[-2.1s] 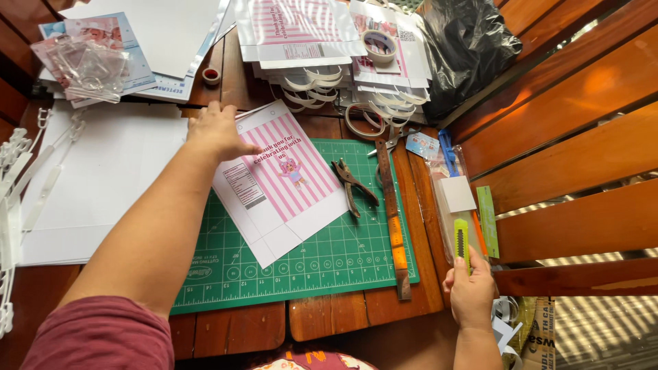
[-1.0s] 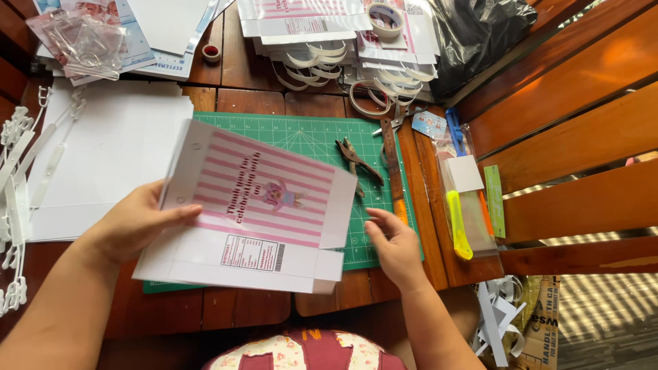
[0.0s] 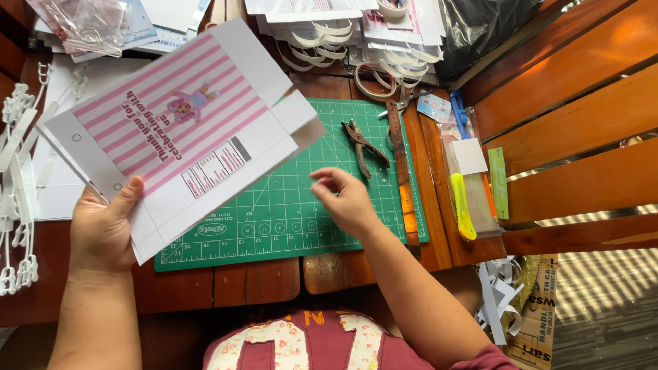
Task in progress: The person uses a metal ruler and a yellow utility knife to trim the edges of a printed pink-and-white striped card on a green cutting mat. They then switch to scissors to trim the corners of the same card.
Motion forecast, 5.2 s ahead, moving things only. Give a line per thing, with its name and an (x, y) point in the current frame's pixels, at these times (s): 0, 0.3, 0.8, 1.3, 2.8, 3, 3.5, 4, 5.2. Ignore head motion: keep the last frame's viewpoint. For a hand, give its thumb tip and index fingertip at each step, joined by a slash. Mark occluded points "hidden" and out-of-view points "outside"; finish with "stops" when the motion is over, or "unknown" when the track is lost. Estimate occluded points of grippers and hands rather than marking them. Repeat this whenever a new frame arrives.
pink-and-white striped card: (180, 136) (213, 164) (231, 167) (219, 171) (233, 151) (233, 156) (235, 165) (259, 205) (285, 216)
metal ruler: (404, 177) (404, 177) (404, 177) (404, 177) (407, 171) (408, 167) (431, 171) hidden (424, 181)
metal scissors: (399, 107) (399, 107) (399, 107) (399, 107) (399, 107) (399, 107) (399, 107) (401, 108) (468, 189)
left hand: (136, 178)/(125, 150) (166, 194)/(159, 164) (179, 197)/(173, 167) (173, 203)/(169, 176) (170, 154)/(142, 139) (175, 164)/(163, 150) (167, 186)/(127, 155) (184, 193)/(181, 202) (240, 236)/(238, 215)
right hand: (313, 191)/(310, 182) (349, 135)/(325, 131) (330, 177)/(309, 165) (345, 194)/(339, 181) (406, 227)/(416, 211) (418, 225)/(418, 208) (436, 226)/(434, 206) (401, 133)/(400, 124) (472, 235)/(447, 181)

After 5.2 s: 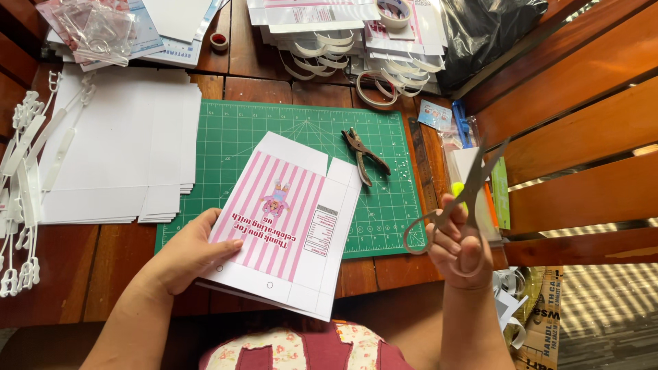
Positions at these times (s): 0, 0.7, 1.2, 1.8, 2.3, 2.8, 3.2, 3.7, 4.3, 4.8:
pink-and-white striped card: (283, 224) (202, 135) (210, 136) (240, 133) (242, 131) (243, 131) (240, 131) stops
metal scissors: (465, 200) (361, 252) (323, 276) (340, 243) stops
left hand: (238, 244)/(237, 222) (196, 201)/(160, 172) (208, 196)/(171, 170) (227, 191)/(194, 161) (233, 186)/(199, 156) (234, 190)/(201, 159) (232, 195)/(197, 162) (227, 196)/(191, 164) stops
right hand: (470, 247)/(445, 192) (365, 280)/(349, 257) (328, 313)/(321, 287) (339, 260)/(330, 257) (341, 256)/(332, 249) (343, 258)/(332, 250) (343, 262)/(332, 254) (340, 267)/(334, 259) stops

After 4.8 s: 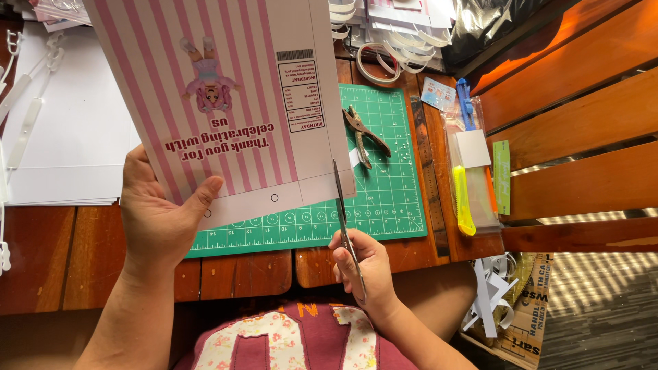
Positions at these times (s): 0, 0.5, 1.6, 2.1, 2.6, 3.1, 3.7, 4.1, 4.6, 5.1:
pink-and-white striped card: (225, 106) (245, 119) (243, 118) (186, 99) (285, 135) (307, 154) (286, 147) stops
metal scissors: (343, 230) (350, 231) (351, 230) (376, 244) (401, 158) (397, 171) (343, 244) (320, 252) (312, 259) (310, 257)
left hand: (216, 179)/(173, 142) (231, 194)/(194, 155) (231, 195)/(193, 157) (174, 175)/(125, 137) (221, 187)/(210, 138) (280, 211)/(265, 172) (261, 198)/(256, 181) (281, 219)/(271, 180) (276, 219)/(269, 184) (282, 223)/(273, 189)
right hand: (337, 252)/(332, 250) (347, 255)/(333, 243) (345, 252)/(338, 246) (351, 275)/(345, 247) (353, 181)/(378, 162) (350, 171)/(378, 167) (359, 270)/(331, 276) (327, 272)/(313, 275) (317, 285)/(306, 280) (312, 285)/(305, 279)

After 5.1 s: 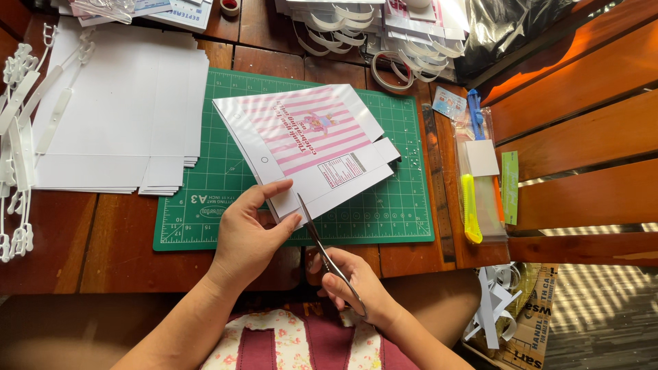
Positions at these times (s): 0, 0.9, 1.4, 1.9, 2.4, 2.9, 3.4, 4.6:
left hand: (297, 217)/(290, 184) (301, 219)/(293, 183) (302, 220)/(293, 183) (301, 219)/(293, 184) (306, 222)/(297, 187) (311, 229)/(297, 181) (311, 230)/(297, 181) (306, 228)/(291, 179)

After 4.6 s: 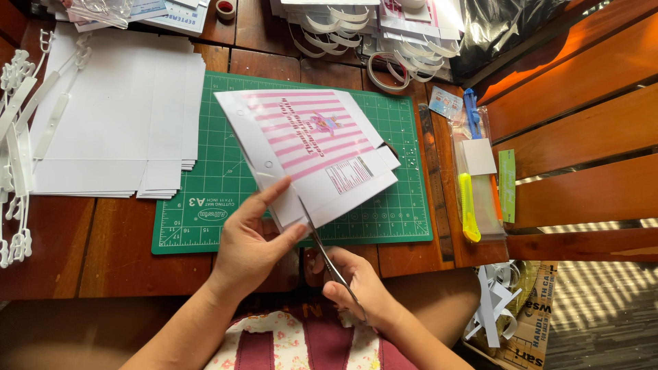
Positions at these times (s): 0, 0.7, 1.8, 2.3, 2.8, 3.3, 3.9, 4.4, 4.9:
pink-and-white striped card: (306, 152) (256, 133) (326, 189) (337, 173) (342, 172) (345, 165) (352, 162) (385, 141) (317, 165)
metal scissors: (324, 255) (413, 196) (416, 173) stops
white paper trim strip: hidden hidden (248, 220) (239, 232) (250, 245) (240, 222) (241, 214) (197, 228) (30, 131)
left hand: (304, 229)/(288, 180) (255, 225)/(229, 170) (269, 241)/(274, 182) (253, 237)/(255, 187) (256, 242)/(258, 191) (254, 228)/(250, 171) (255, 223)/(245, 168) (207, 225)/(206, 168) (28, 131)/(26, 130)
right hand: (332, 282)/(324, 272) (404, 211)/(428, 187) (388, 223)/(383, 198) (392, 219)/(399, 192) (398, 220)/(405, 191) (400, 221)/(407, 193) (397, 204)/(403, 188) (425, 199)/(430, 179) (379, 196)/(383, 173)

